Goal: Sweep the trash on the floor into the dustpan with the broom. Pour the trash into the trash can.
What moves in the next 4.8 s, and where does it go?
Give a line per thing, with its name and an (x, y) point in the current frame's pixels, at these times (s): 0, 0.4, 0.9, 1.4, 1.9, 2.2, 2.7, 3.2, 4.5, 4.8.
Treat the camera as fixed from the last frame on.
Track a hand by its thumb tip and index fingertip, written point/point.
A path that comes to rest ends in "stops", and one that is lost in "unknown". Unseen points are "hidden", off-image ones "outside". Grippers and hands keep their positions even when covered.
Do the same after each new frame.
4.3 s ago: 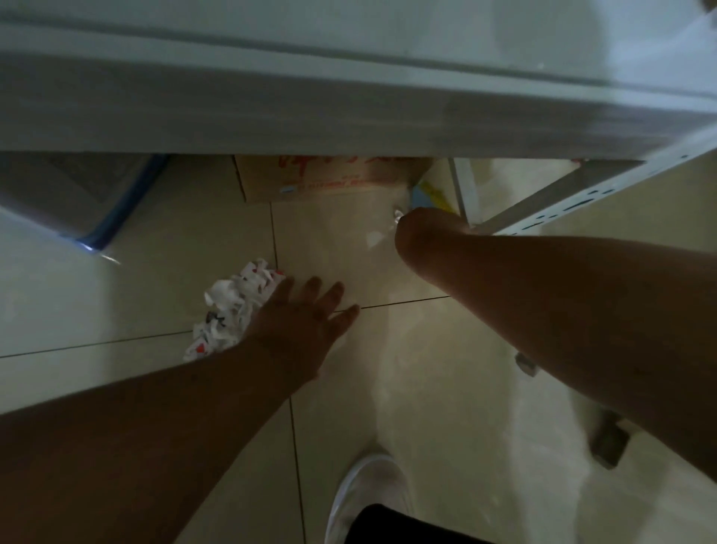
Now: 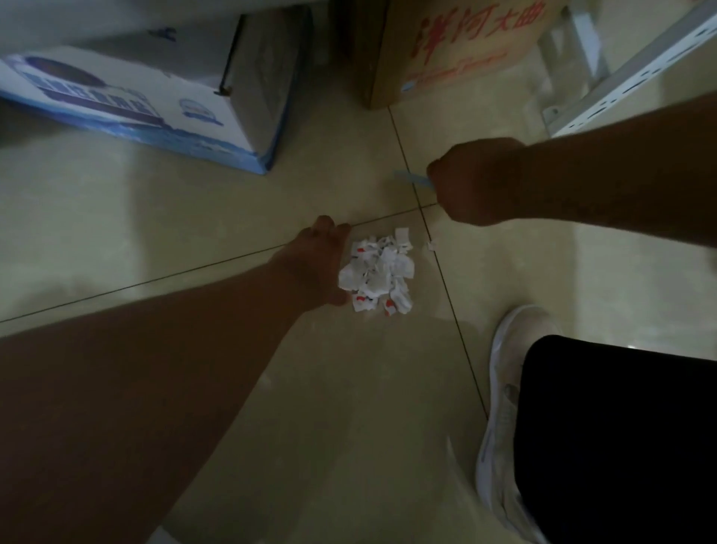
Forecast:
small blue hand broom with yellow bristles: hidden (393, 242) (419, 233) (444, 225) (432, 266) (428, 282) (422, 278) (443, 228) (140, 305) (214, 318)
bunch of white paper scraps: (378, 271) (384, 277) (392, 276) (384, 278) (393, 288) (397, 288) (389, 283) (377, 281) (370, 288) (370, 288)
left hand: (350, 305)/(345, 224) (365, 312)/(367, 234) (381, 317)/(385, 231) (365, 308)/(356, 245) (396, 327)/(374, 237) (399, 323)/(391, 242) (386, 301)/(384, 262) (367, 321)/(362, 250) (152, 285)/(150, 281) (190, 310)/(162, 292)

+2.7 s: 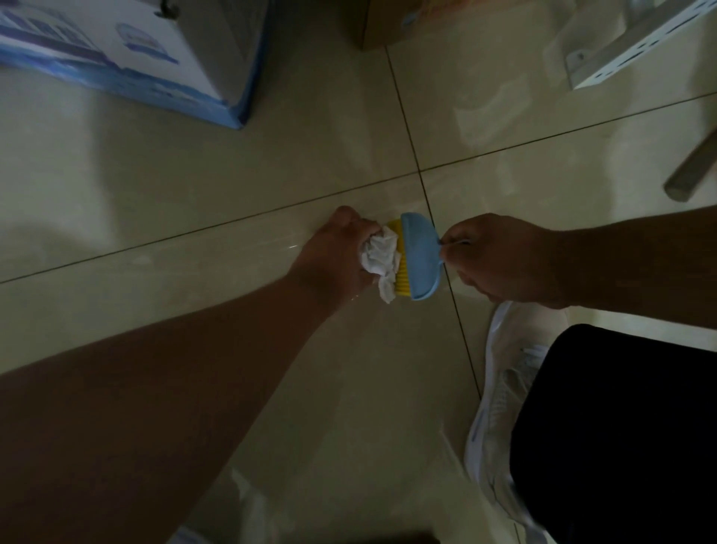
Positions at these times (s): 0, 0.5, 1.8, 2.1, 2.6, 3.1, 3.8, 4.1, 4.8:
small blue hand broom with yellow bristles: (419, 256) (448, 198) (106, 277) (195, 293) (173, 292) stops
bunch of white paper scraps: (382, 258) (369, 255) (362, 263) (362, 263) (359, 253) (278, 263) hidden hidden hidden
left hand: (378, 278)/(377, 233) (357, 299)/(353, 220) (99, 263)/(100, 257) (160, 286)/(128, 265) (355, 269)/(347, 264) (295, 302)/(301, 294) unknown
right hand: (440, 248)/(441, 269) (482, 186)/(478, 201) (293, 245)/(298, 225) (383, 259)/(383, 195) (361, 252)/(366, 235) (290, 256)/(264, 248) unknown

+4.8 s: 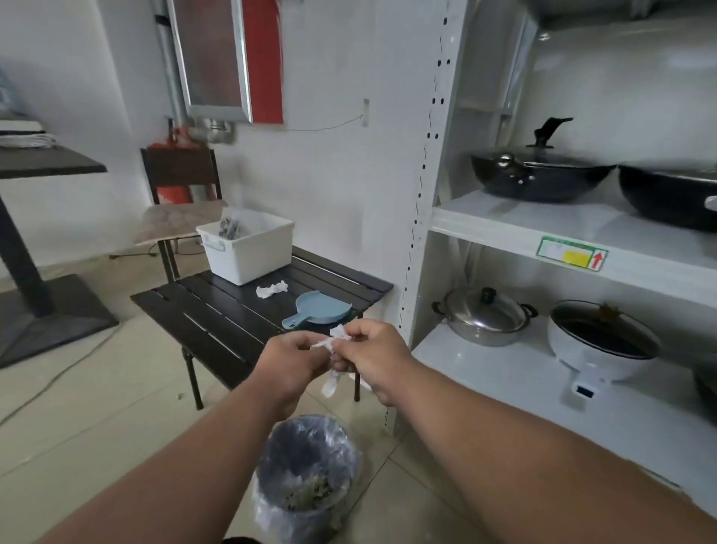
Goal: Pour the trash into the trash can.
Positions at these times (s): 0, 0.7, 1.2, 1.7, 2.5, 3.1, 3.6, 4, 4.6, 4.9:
bunch of white paper scraps: (335, 347) (315, 422) hidden hidden outside outside outside outside outside (617, 481)
left hand: (328, 360)/(334, 352) (311, 433)/(313, 424) (350, 413)/(349, 389) (604, 442)/(590, 401) outside outside outside outside outside (600, 480)/(599, 480)
right hand: (335, 346)/(338, 335) (319, 422)/(319, 416) (345, 401)/(338, 394) (620, 418)/(607, 403) outside outside outside outside outside (617, 475)/(608, 467)

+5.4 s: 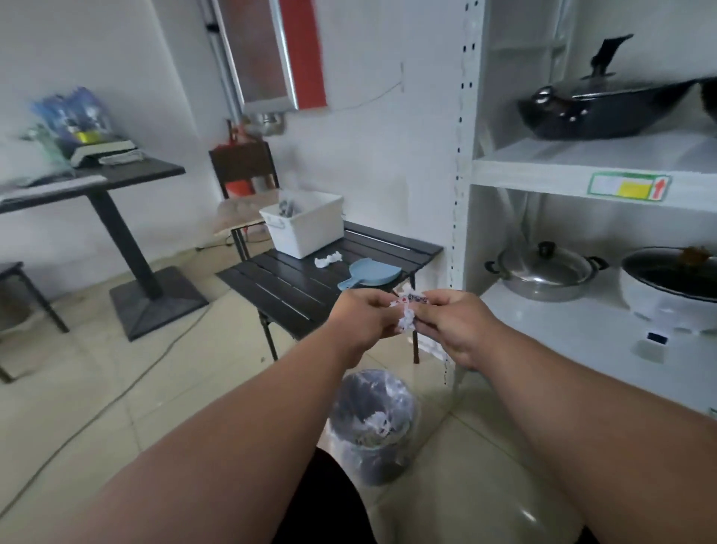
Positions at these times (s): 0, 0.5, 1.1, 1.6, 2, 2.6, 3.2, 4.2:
bunch of white paper scraps: (406, 308) (378, 347) outside outside outside outside outside outside
left hand: (404, 314)/(403, 311) (375, 360)/(375, 357) (359, 380)/(368, 343) (468, 374)/(473, 339) outside outside outside outside
right hand: (411, 308)/(409, 304) (383, 347)/(384, 344) (377, 375)/(369, 367) (472, 367)/(473, 358) outside outside outside outside

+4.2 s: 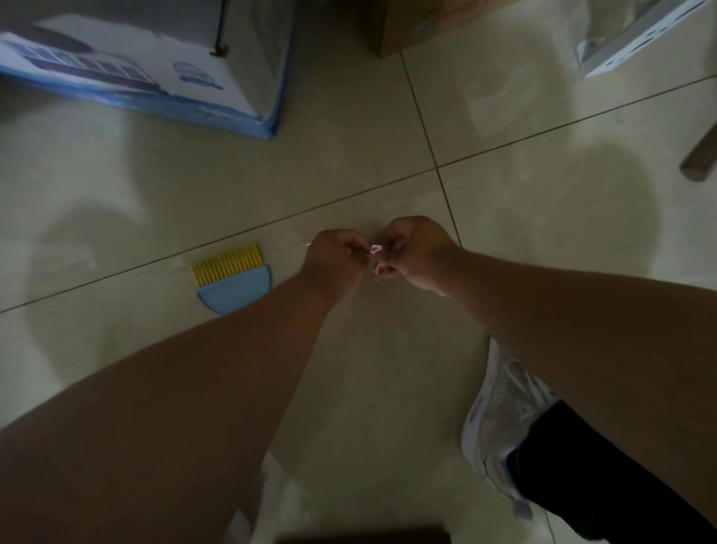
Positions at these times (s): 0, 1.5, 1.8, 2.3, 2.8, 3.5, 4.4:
bunch of white paper scraps: (379, 258) (368, 271) (378, 268) (386, 263) (324, 249) hidden outside
left hand: (368, 258)/(371, 256) (355, 266)/(352, 263) (372, 276)/(371, 266) (363, 270)/(363, 272) (316, 256)/(313, 262) unknown
right hand: (375, 256)/(385, 255) (377, 268)/(379, 263) (381, 268)/(388, 258) (388, 260)/(397, 258) (329, 249)/(335, 254) unknown

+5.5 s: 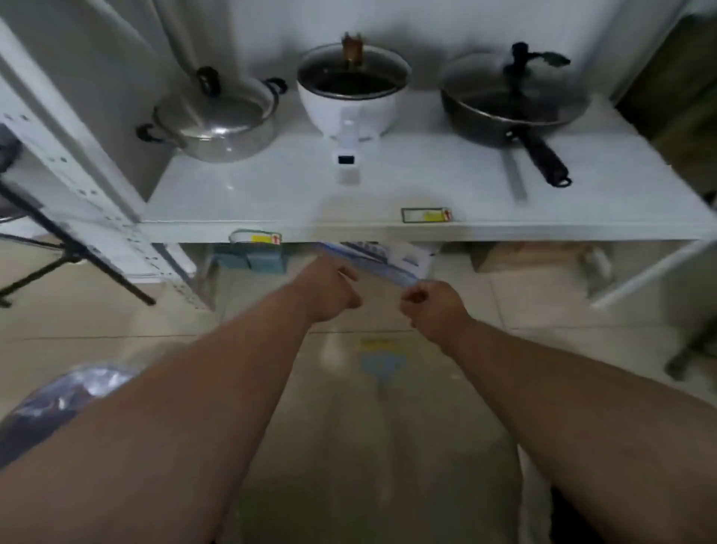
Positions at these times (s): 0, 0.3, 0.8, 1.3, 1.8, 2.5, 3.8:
left hand: (359, 307)/(355, 288) (461, 380)/(456, 360) (470, 369)/(462, 373) (454, 374)/(453, 372) (440, 374)/(442, 373) (438, 377)/(439, 375) (376, 279)/(385, 275)
right hand: (401, 307)/(403, 307) (506, 371)/(511, 364) (469, 370)/(470, 370) (476, 380)/(472, 377) (453, 379)/(447, 378) (459, 380)/(456, 375) (377, 275)/(378, 280)

